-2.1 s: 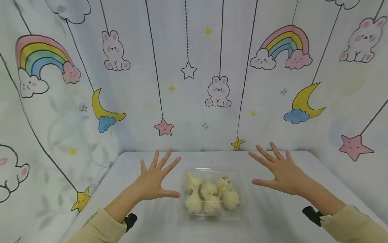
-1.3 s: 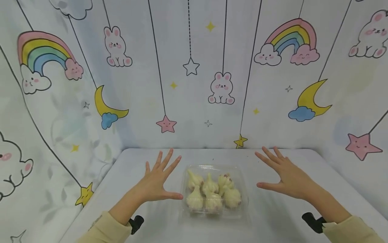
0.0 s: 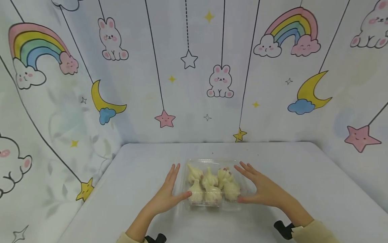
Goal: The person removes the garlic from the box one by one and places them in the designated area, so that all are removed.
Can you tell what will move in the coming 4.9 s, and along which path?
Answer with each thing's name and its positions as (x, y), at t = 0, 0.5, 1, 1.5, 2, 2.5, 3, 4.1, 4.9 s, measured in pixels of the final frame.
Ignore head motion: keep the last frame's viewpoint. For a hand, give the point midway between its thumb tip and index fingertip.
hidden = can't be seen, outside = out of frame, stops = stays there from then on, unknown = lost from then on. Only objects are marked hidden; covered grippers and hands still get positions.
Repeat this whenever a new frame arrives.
left hand: (186, 178) (188, 181) (191, 185) (192, 188) (191, 187) (188, 186) (186, 185) stops
right hand: (238, 183) (234, 186) (230, 188) (230, 189) (230, 188) (230, 186) (229, 186) (228, 176) (231, 154)

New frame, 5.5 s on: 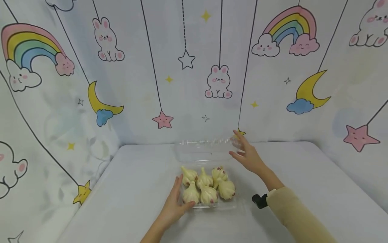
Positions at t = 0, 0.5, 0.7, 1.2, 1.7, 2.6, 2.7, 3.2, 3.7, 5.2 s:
right hand: (233, 142) (236, 140) (233, 144) (232, 149) (232, 153) (232, 155) (232, 155) (229, 158) (220, 163) (187, 174)

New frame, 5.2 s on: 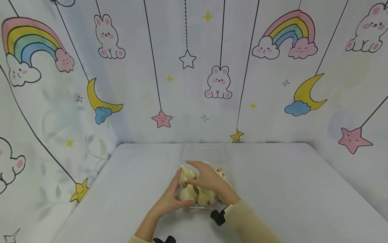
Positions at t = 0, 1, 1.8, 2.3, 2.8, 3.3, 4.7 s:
garlic bulb: (188, 175) (186, 175) (185, 175) (185, 173) (187, 172) (190, 169) (218, 163)
right hand: (187, 173) (180, 176) (182, 176) (182, 173) (185, 171) (189, 168) (218, 160)

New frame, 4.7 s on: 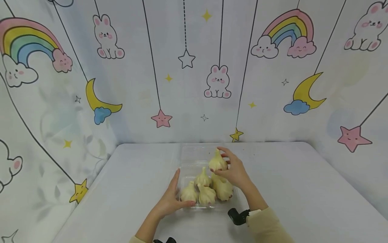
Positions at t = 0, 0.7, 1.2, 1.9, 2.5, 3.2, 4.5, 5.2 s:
garlic bulb: (218, 163) (235, 162) (243, 161) (245, 164) (243, 168) stops
right hand: (217, 160) (235, 160) (245, 159) (246, 163) (245, 166) (244, 166) (242, 159) (231, 162)

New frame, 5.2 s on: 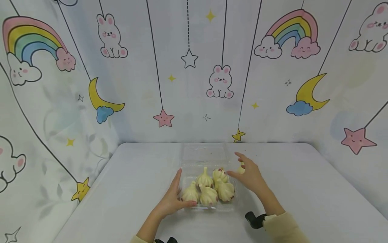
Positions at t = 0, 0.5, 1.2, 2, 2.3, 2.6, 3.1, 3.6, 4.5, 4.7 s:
garlic bulb: (205, 180) (205, 180) (205, 180) (205, 180) (205, 180) (204, 178) (203, 178) (201, 178) (202, 173) (204, 170)
right hand: (233, 163) (223, 166) (210, 168) (203, 173) (202, 173) (202, 174) (199, 176) (199, 177) (201, 169) (203, 166)

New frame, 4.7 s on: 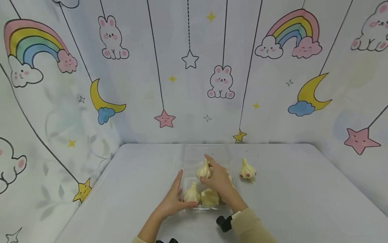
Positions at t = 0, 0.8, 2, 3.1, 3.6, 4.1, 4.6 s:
garlic bulb: (205, 171) (214, 167) (232, 165) (252, 165) (260, 166) (265, 167) (266, 167)
right hand: (204, 167) (213, 162) (232, 161) (252, 160) (260, 162) (266, 162) (268, 165)

